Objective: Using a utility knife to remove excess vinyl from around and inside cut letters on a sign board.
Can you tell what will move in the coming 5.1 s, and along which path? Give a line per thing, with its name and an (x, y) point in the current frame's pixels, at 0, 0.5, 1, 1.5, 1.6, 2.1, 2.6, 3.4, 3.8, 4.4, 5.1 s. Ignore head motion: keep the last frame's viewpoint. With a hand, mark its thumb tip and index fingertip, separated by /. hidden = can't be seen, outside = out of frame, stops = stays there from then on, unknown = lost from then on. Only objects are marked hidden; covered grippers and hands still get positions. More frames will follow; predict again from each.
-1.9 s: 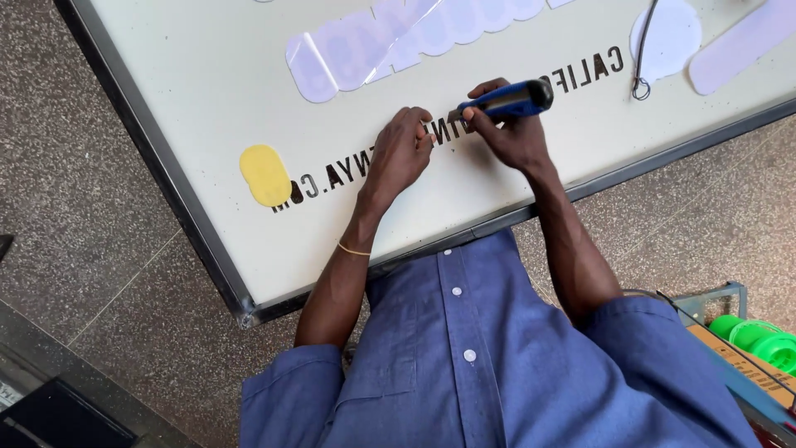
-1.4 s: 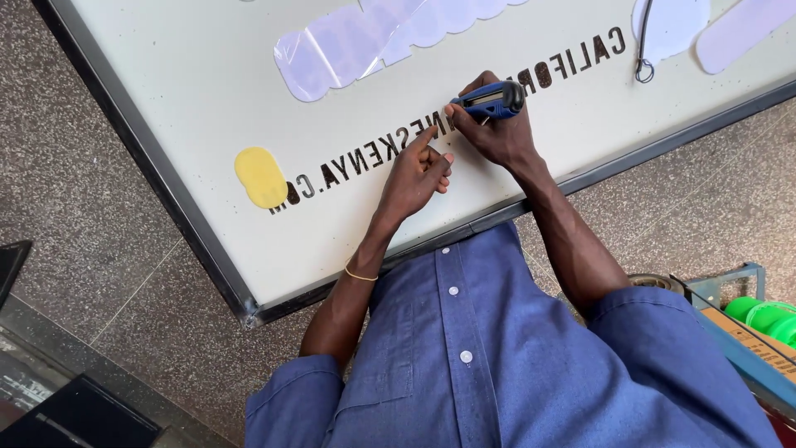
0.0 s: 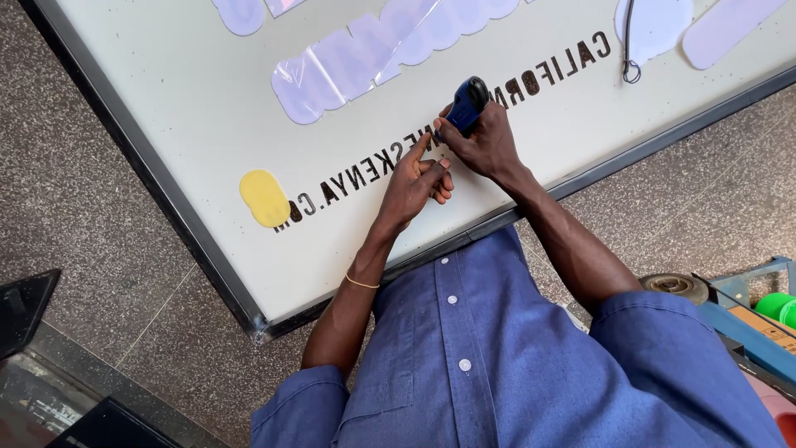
blue utility knife: (465, 107) (462, 112) (464, 114) (463, 117) (462, 116) (478, 116) (466, 130) (476, 141) (475, 135) (475, 118) (455, 119)
left hand: (449, 162)/(430, 138) (445, 158)/(431, 131) (432, 158)/(434, 137) (429, 153)/(429, 132) (429, 153)/(430, 131) (428, 147)/(419, 153) (406, 137)/(403, 141) (408, 139)/(404, 135) (406, 140)/(403, 134) (373, 132)/(377, 122) (402, 147)/(407, 142)
right hand: (441, 122)/(443, 119) (438, 125)/(440, 116) (431, 126)/(442, 123) (429, 127)/(440, 119) (430, 125)/(440, 117) (441, 122)/(465, 93) (438, 140)/(439, 120) (442, 139)/(441, 135) (440, 133)/(436, 122) (437, 128)/(442, 111) (412, 130)/(434, 118)

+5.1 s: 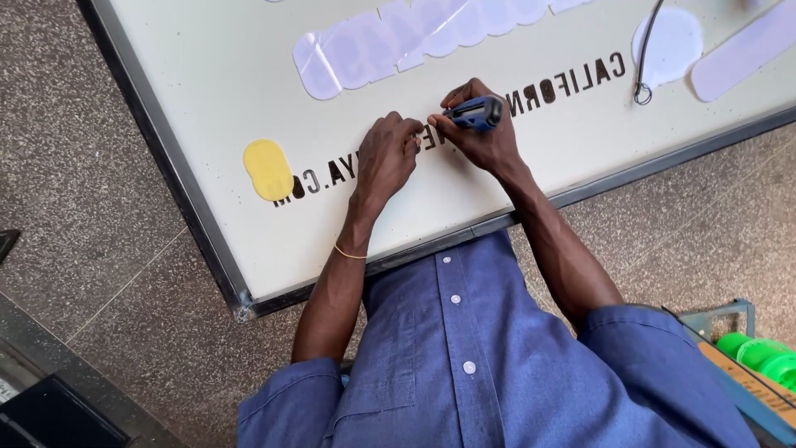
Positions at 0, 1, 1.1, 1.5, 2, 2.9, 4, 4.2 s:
blue utility knife: (474, 113) (470, 115) (470, 120) (460, 131) (465, 125) (464, 109) (470, 99) (459, 104)
left hand: (414, 138)/(419, 134) (417, 143)/(422, 130) (418, 143)/(423, 131) (418, 142)/(424, 130) (416, 141)/(423, 127) (419, 136)/(418, 130) (419, 169)/(418, 144) (414, 171)/(416, 148)
right hand: (429, 119)/(452, 110) (431, 126)/(443, 120) (430, 131)/(445, 124) (426, 137)/(441, 125) (428, 132)/(442, 121) (434, 118)/(435, 114) (437, 117)/(454, 109) (425, 125)/(438, 120)

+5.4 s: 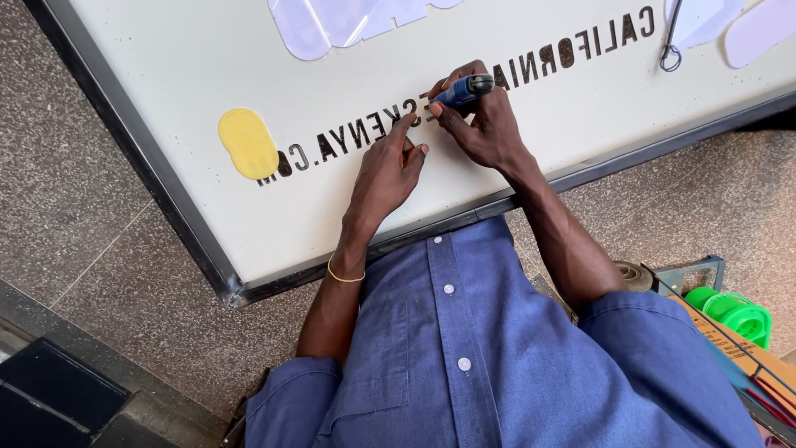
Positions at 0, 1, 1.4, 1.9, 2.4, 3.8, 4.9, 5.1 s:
blue utility knife: (463, 92) (464, 77) (462, 85) (465, 77) (467, 61) (483, 71) (468, 81) (484, 72)
left hand: (421, 147)/(417, 118) (423, 147)/(417, 118) (423, 148)/(417, 117) (422, 148)/(416, 119) (432, 151)/(425, 117) (434, 154)/(434, 140) stops
right hand: (432, 105)/(448, 92) (432, 90)/(450, 76) (432, 96)/(447, 79) (437, 89)/(450, 75) (434, 84)/(459, 59) (447, 84)/(458, 77) (433, 95)/(444, 87) (444, 86)/(453, 81)

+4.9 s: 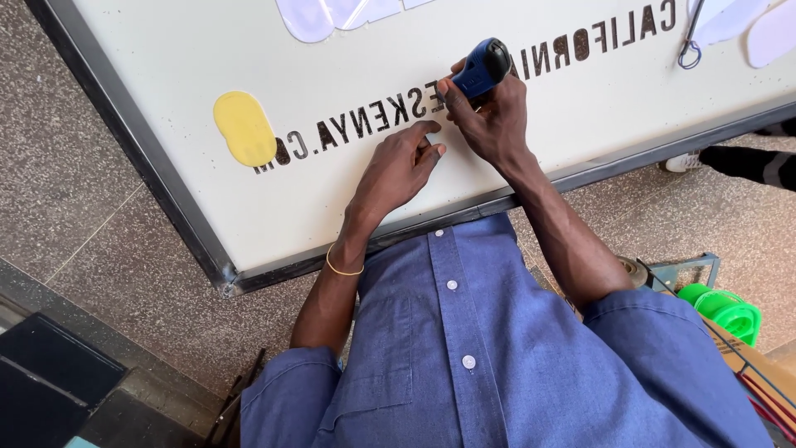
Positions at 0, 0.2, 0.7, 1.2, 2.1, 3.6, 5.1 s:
blue utility knife: (479, 71) (497, 61) (506, 60) (508, 62) (499, 59) (465, 141) (499, 121)
left hand: (440, 147)/(441, 133) (440, 149)/(441, 133) (440, 149)/(441, 134) (439, 148)/(439, 134) (441, 149)/(442, 133) (444, 147)/(440, 144) (424, 145)/(422, 116)
right hand: (441, 85)/(453, 75) (454, 76)/(462, 69) (462, 72)/(474, 65) (464, 74)/(476, 68) (460, 73)/(469, 65) (439, 139)/(442, 118) (471, 124)/(480, 93)

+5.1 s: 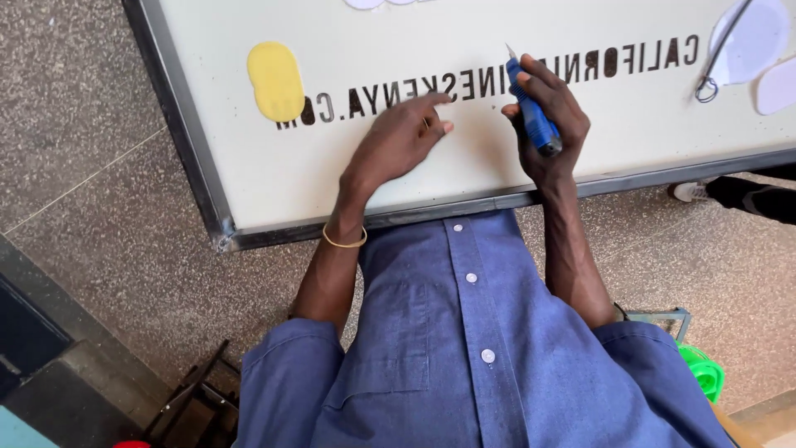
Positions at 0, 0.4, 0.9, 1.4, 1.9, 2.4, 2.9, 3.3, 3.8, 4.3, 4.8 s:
blue utility knife: (532, 107) (555, 97) (518, 132) (479, 168) (424, 255) (280, 251) (269, 187) (261, 186) (258, 185) (280, 201) (293, 196)
yellow oval plastic piece: (275, 81) (275, 81) (275, 81) (275, 81) (275, 81) (275, 81) (265, 60) (257, 73) (250, 77) (262, 39) (254, 22)
left hand: (451, 126)/(452, 101) (329, 109)/(326, 90) (326, 119)/(329, 110) (277, 107)/(283, 104) (258, 154)/(259, 152) (255, 162)/(253, 151) (229, 89)/(262, 53) (248, 99)/(277, 71) (252, 101)/(277, 65) (252, 49)/(286, 42) (256, 26)/(273, 26)
right hand: (505, 107)/(519, 78) (519, 94)/(544, 72) (486, 127)/(512, 107) (456, 164)/(468, 144) (402, 243)/(432, 230) (259, 240)/(278, 221) (256, 159)/(282, 159) (251, 159)/(274, 159) (247, 164)/(270, 160) (277, 177)/(298, 179) (295, 169)/(322, 174)

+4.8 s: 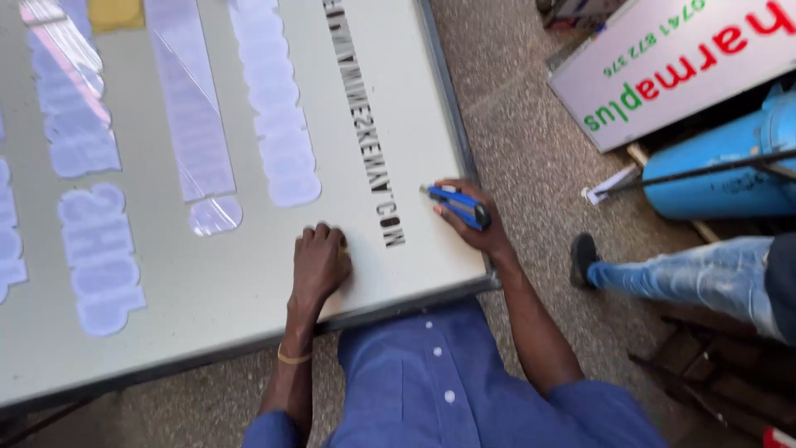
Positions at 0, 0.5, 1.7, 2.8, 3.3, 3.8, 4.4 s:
blue utility knife: (458, 205) (458, 205) (459, 207) (440, 232) (443, 243) (435, 235) (433, 242)
yellow oval plastic piece: (342, 253) (307, 267) stops
left hand: (343, 257)/(341, 246) (395, 238)/(396, 235) (394, 238)/(398, 232) (378, 244)/(389, 234) (373, 243)/(380, 239) (387, 249)/(385, 241) (380, 249)/(387, 246)
right hand: (437, 205)/(439, 185) (437, 205)/(443, 186) (437, 201)/(442, 190) (414, 234)/(418, 222) (409, 241)/(410, 227) (405, 241)/(399, 230) (403, 245)/(396, 235)

